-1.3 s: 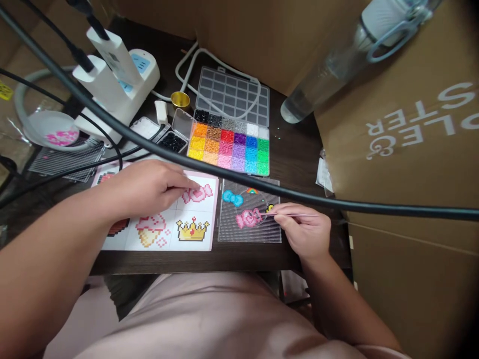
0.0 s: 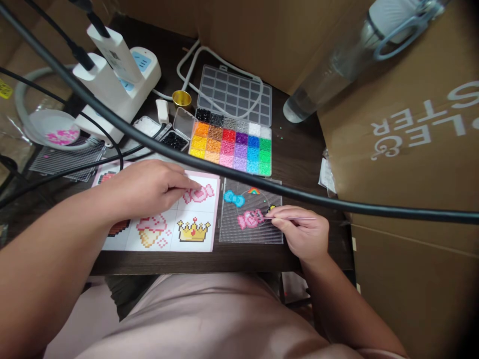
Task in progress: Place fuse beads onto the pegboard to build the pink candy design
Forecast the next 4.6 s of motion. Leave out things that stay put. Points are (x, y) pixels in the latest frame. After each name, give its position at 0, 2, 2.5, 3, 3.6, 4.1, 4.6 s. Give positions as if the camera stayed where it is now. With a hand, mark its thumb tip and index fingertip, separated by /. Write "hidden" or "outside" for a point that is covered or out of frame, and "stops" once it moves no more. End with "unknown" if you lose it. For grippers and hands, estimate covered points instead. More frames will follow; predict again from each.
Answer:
pink tweezers: (289, 218) (311, 186) (302, 163) (267, 147) (252, 157) stops
right hand: (272, 217)/(271, 220) (298, 180)/(292, 182) (289, 159)/(285, 159) (250, 148)/(248, 151) (242, 157)/(239, 159) stops

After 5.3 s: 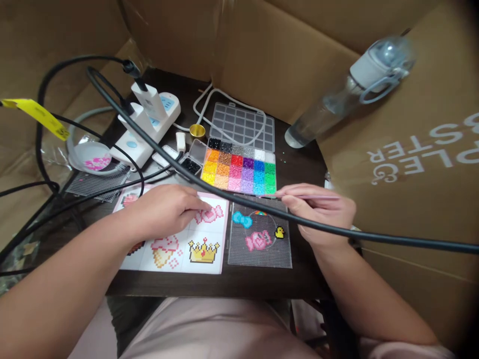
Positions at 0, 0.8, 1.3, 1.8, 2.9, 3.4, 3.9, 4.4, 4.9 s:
pink tweezers: (302, 196) (298, 242) (296, 242) (298, 238) (291, 162) (292, 162) (286, 177) (265, 178) (263, 180)
right hand: (282, 193)/(281, 199) (281, 239)/(278, 242) (279, 239)/(275, 241) (289, 236)/(288, 238) (288, 156)/(292, 167) (286, 155)/(286, 162) (271, 173)/(269, 175) (252, 178)/(249, 180) (251, 179)/(248, 182)

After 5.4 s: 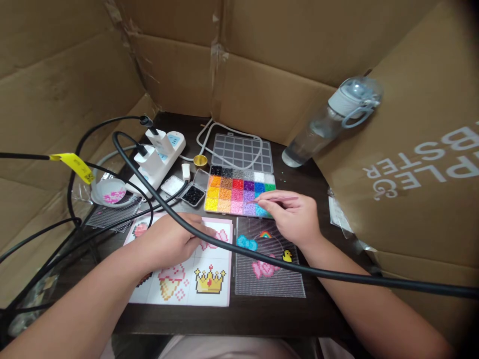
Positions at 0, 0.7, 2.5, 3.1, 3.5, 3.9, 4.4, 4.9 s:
pink tweezers: (274, 199) (307, 267) (301, 260) (302, 260) (310, 258) (295, 203) (264, 203) (263, 206)
right hand: (259, 199)/(257, 202) (288, 267)/(290, 268) (283, 261)/(282, 262) (287, 261)/(285, 263) (294, 257)/(296, 258) (278, 203)/(276, 204) (254, 202)/(253, 205) (252, 203)/(248, 206)

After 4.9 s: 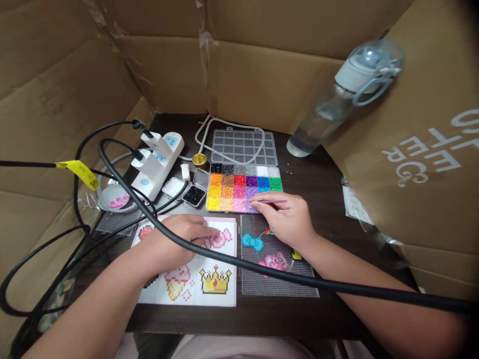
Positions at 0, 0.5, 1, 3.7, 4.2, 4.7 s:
pink tweezers: (266, 201) (265, 201) (265, 199) (311, 261) (306, 263) (314, 263)
right hand: (253, 200)/(249, 203) (253, 200)/(249, 203) (253, 199)/(250, 201) (291, 259)/(289, 265) stops

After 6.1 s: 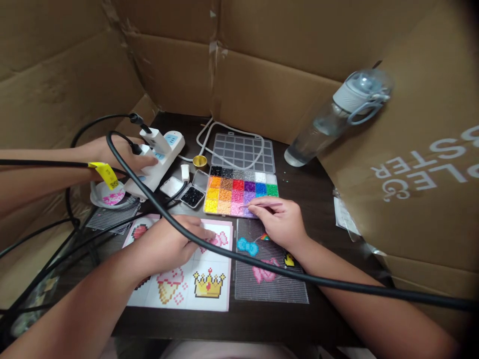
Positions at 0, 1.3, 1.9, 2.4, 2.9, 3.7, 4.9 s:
pink tweezers: (260, 205) (309, 276) (307, 273) (306, 274) (306, 275) (320, 227) (258, 205)
right hand: (251, 204)/(247, 207) (288, 267)/(285, 273) (286, 265)/(283, 272) (286, 265)/(283, 272) (286, 266)/(283, 270) (295, 223)/(294, 223) (247, 205)/(245, 207)

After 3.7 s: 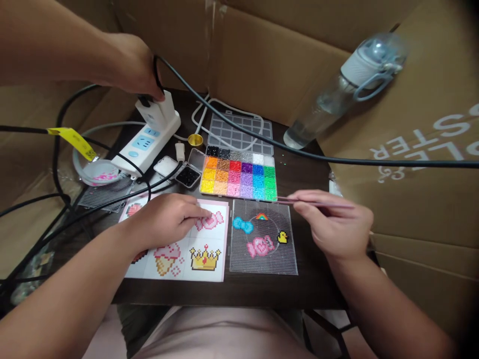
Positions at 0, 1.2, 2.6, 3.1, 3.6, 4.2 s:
pink tweezers: (314, 203) (254, 184) (304, 248) stops
right hand: (290, 201)/(290, 201) (243, 185)/(241, 187) (286, 244)/(284, 248) (282, 244)/(279, 247) stops

